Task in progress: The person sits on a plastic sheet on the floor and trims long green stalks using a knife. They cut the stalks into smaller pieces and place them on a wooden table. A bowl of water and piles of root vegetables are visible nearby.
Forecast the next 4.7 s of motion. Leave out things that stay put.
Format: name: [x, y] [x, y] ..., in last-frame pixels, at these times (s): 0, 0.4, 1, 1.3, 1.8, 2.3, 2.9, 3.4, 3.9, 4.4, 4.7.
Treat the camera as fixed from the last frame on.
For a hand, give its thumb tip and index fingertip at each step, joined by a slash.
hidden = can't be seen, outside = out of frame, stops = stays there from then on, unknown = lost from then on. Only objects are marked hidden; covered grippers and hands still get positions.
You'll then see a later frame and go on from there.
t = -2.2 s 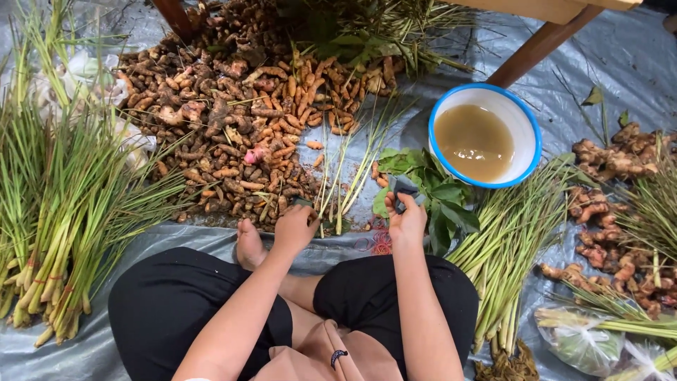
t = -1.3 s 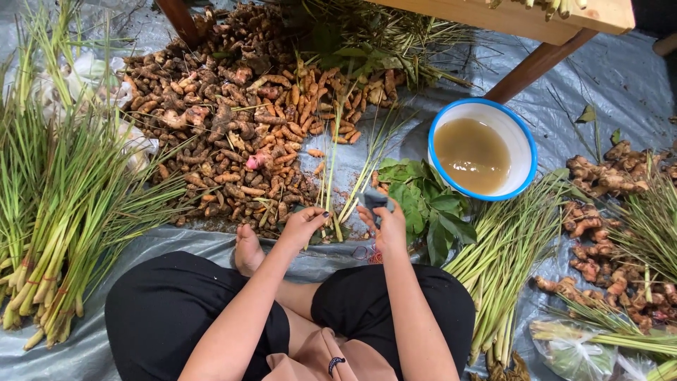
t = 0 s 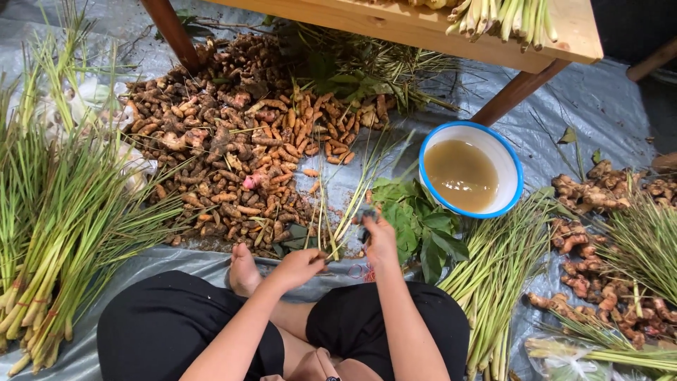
small grey cloth: [367, 219] [364, 218] [429, 211] [425, 210] [348, 221] [396, 212] [340, 235] [333, 239] [336, 231] [348, 230] [367, 222]
long leafy lemongrass stalk: [344, 228] [348, 228] [365, 241] [345, 217] [349, 216] [390, 214] [327, 164] [304, 167] [275, 186] [237, 215] [240, 211]
left hand: [322, 261]/[325, 262] [323, 259]/[329, 264] [317, 269]/[313, 277] [323, 242]/[328, 245] [336, 244]/[338, 247] [331, 274]/[334, 280] [336, 250]/[335, 260] [324, 224]/[325, 225] [321, 224]/[319, 224] [331, 235]/[332, 234] [324, 231]/[325, 231]
right hand: [365, 215]/[367, 214] [364, 213]/[365, 211] [439, 204]/[440, 205] [435, 208]/[438, 208] [349, 216]/[349, 218] [402, 202]/[399, 204] [337, 227]/[338, 234] [330, 233]/[329, 237] [336, 231]/[333, 235] [355, 224]/[354, 228] [366, 221]/[361, 226]

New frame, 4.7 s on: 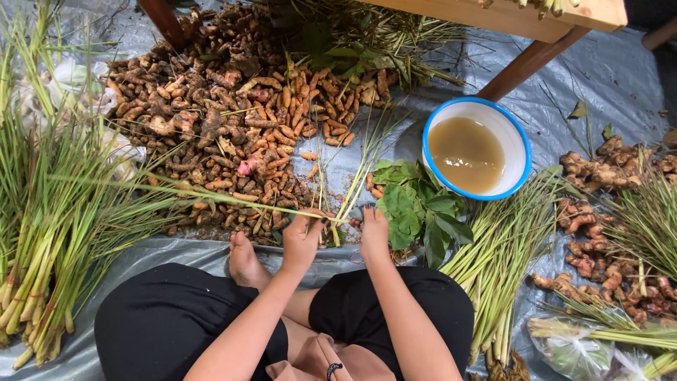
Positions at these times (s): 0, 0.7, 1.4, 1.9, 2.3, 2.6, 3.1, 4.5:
small grey cloth: [368, 207] hidden hidden [347, 220] [331, 227] [337, 220] [359, 216] [466, 202]
long leafy lemongrass stalk: [233, 200] [234, 169] [251, 158] [276, 143] [268, 155] [247, 174] [265, 186] [329, 224]
left hand: [324, 219]/[324, 219] [310, 208]/[313, 206] [311, 211]/[318, 209] [321, 214]/[328, 213] [320, 211]/[318, 211] [324, 212]/[321, 214] [330, 222]/[329, 220] [285, 252]/[291, 254]
right hand: [367, 206]/[362, 212] [340, 220]/[338, 213] [345, 222]/[341, 218] [349, 223]/[345, 204] [330, 229]/[327, 220] [340, 217]/[335, 217] [366, 206]/[358, 211] [480, 202]/[475, 201]

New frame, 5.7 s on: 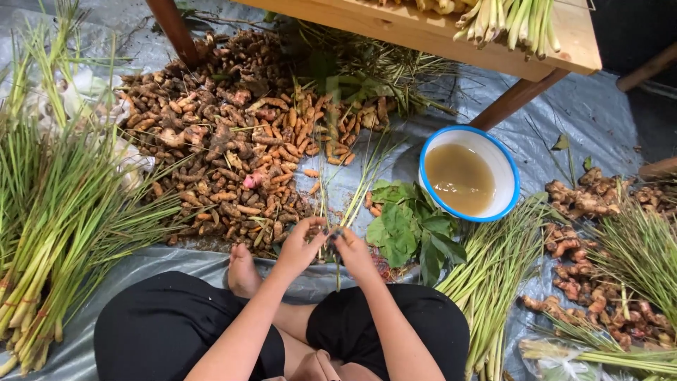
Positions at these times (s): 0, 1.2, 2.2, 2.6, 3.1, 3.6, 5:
small grey cloth: [333, 241] [357, 225] hidden hidden hidden hidden [401, 232]
long leafy lemongrass stalk: [330, 175] [238, 206] [265, 165] [366, 114] outside [529, 2] hidden
left hand: [324, 233]/[326, 223] [323, 229]/[330, 227] [304, 211]/[307, 209] [314, 210]/[316, 201] [319, 218]/[328, 212] [318, 220]/[326, 217] [328, 234]/[333, 231]
right hand: [338, 240]/[330, 236] [360, 224]/[353, 234] [328, 242]/[326, 236] [389, 200]/[385, 201] [525, 48]/[527, 51] [515, 62]/[525, 63] [413, 228]/[408, 233]

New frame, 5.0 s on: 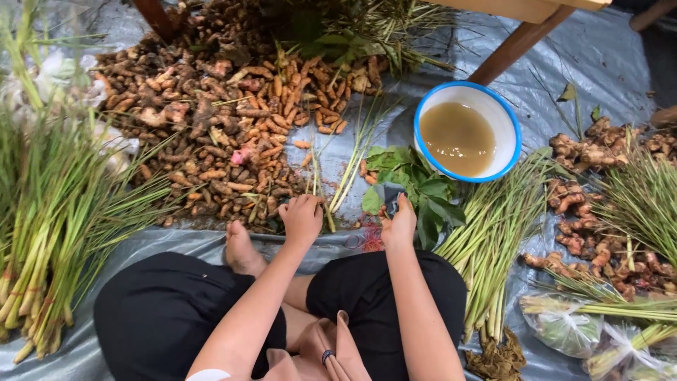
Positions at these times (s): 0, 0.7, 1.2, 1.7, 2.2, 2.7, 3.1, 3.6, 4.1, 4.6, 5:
small grey cloth: [392, 198] [388, 196] [386, 196] [357, 199] [351, 200] [371, 194] [388, 185] [398, 179] [359, 192] [352, 211] [342, 218]
pale forked lemongrass stalk: [350, 173] [350, 173] [354, 166] [362, 184] [362, 189] [361, 216] [348, 239] [306, 205] [353, 195] [344, 174] [333, 182]
left hand: [318, 205]/[323, 202] [339, 196]/[336, 199] [337, 208]/[335, 203] [335, 231]/[335, 223] [338, 235]/[342, 231] [325, 268]/[329, 275] [295, 296]/[301, 304] [271, 276]/[282, 273] [334, 253]/[340, 253] [343, 247]/[341, 248] [336, 198]/[336, 195]
right hand: [404, 193]/[400, 199] [393, 193]/[398, 199] [388, 197]/[389, 195] [380, 199]/[380, 203] [357, 203]/[355, 198] [375, 194]/[370, 192] [395, 187]/[389, 184] [408, 183]/[400, 178] [374, 197]/[362, 191] [348, 206]/[348, 206] [341, 210]/[339, 211]

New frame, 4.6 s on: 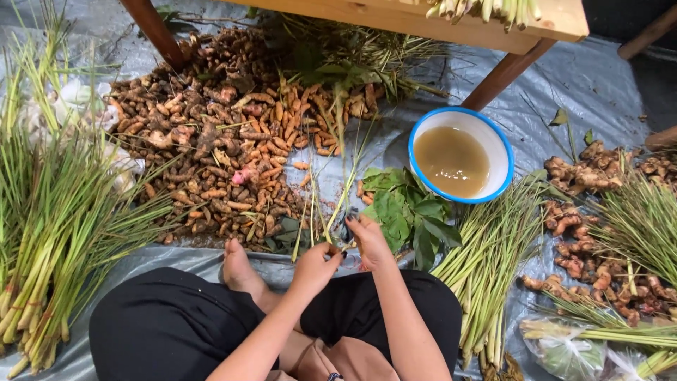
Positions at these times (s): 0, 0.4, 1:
small grey cloth: [351, 222] [341, 229] [328, 235]
pale forked lemongrass stalk: [344, 185] [333, 193] [267, 179]
left hand: [341, 257]/[339, 259] [334, 208]/[335, 206] [271, 178]/[280, 182]
right hand: [347, 217]/[347, 217] [340, 221]/[338, 222] [325, 235]/[325, 239]

